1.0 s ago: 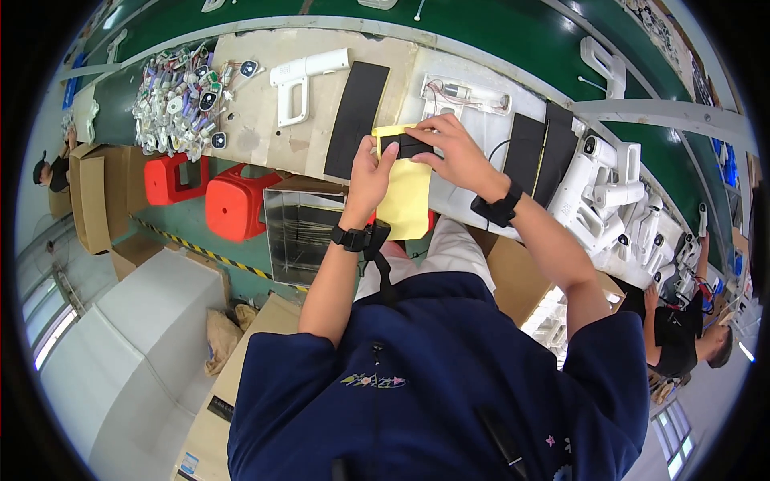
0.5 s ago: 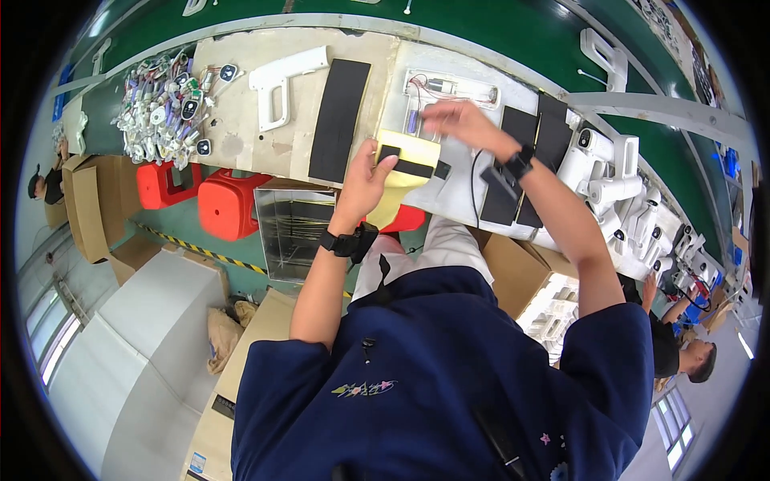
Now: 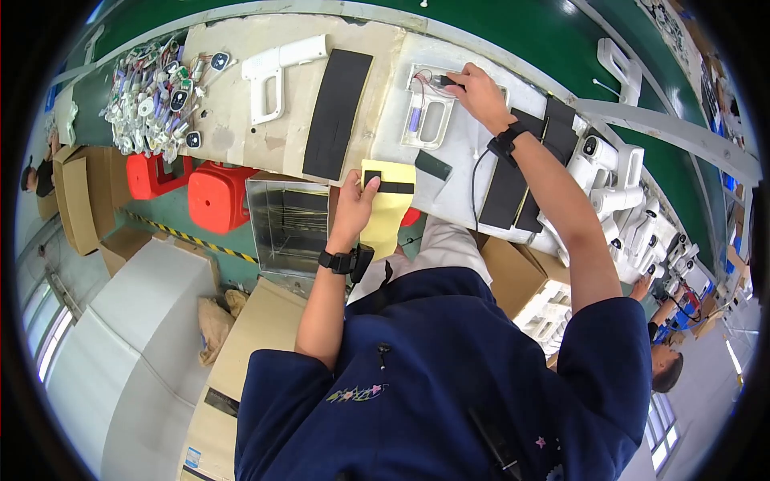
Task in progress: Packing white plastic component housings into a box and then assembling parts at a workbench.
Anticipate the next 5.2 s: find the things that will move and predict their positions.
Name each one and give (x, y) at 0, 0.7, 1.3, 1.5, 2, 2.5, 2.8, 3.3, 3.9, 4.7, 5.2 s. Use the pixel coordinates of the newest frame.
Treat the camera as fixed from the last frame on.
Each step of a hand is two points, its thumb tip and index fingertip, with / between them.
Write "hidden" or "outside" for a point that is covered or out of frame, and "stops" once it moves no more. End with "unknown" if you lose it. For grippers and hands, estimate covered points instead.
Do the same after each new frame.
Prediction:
yellow backing sheet with black foam strips: (386, 204) (361, 227) (336, 264) (332, 270) (333, 248) (351, 244) (351, 246) (349, 245) (356, 237) (369, 237) (360, 245)
white spray gun housing cover: (276, 67) (276, 67) (273, 72) (270, 77) (460, 97) (438, 95) (434, 97) (432, 98) (437, 96) (437, 99) (414, 95)
white housing half with wiring and battery: (438, 96) (438, 96) (438, 96) (438, 96) (438, 96) (438, 96) (438, 96) (438, 96) (438, 96) (432, 109) (394, 121)
left hand: (378, 179)/(374, 178) (349, 202)/(348, 198) (319, 246)/(319, 244) (312, 253)/(313, 252) (317, 226)/(318, 227) (336, 221)/(336, 222) (336, 225)/(338, 223) (335, 223)/(335, 224) (342, 215)/(342, 216) (357, 213)/(353, 207) (347, 225)/(343, 219)
right hand: (449, 88)/(449, 74) (410, 138)/(396, 125) (284, 70)/(266, 49) (285, 78)/(261, 60) (490, 103)/(476, 68) (464, 98)/(447, 71) (461, 102)/(444, 74) (461, 103)/(443, 76) (457, 66)/(459, 64) (454, 97)/(465, 83) (455, 102)/(441, 121)

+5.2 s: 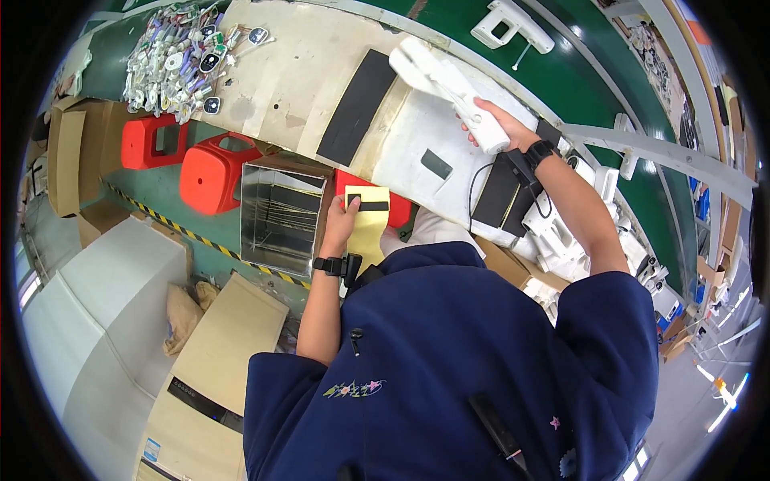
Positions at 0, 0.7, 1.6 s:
yellow backing sheet with black foam strips: (367, 221) (348, 230) (408, 225)
white spray gun housing cover: (448, 84) outside (537, 21)
white housing half with wiring and battery: (443, 91) outside (534, 20)
left hand: (358, 199)/(352, 196) (337, 208)/(336, 205) (434, 200)/(425, 186)
right hand: (473, 98)/(457, 114) outside (537, 322)/(532, 313)

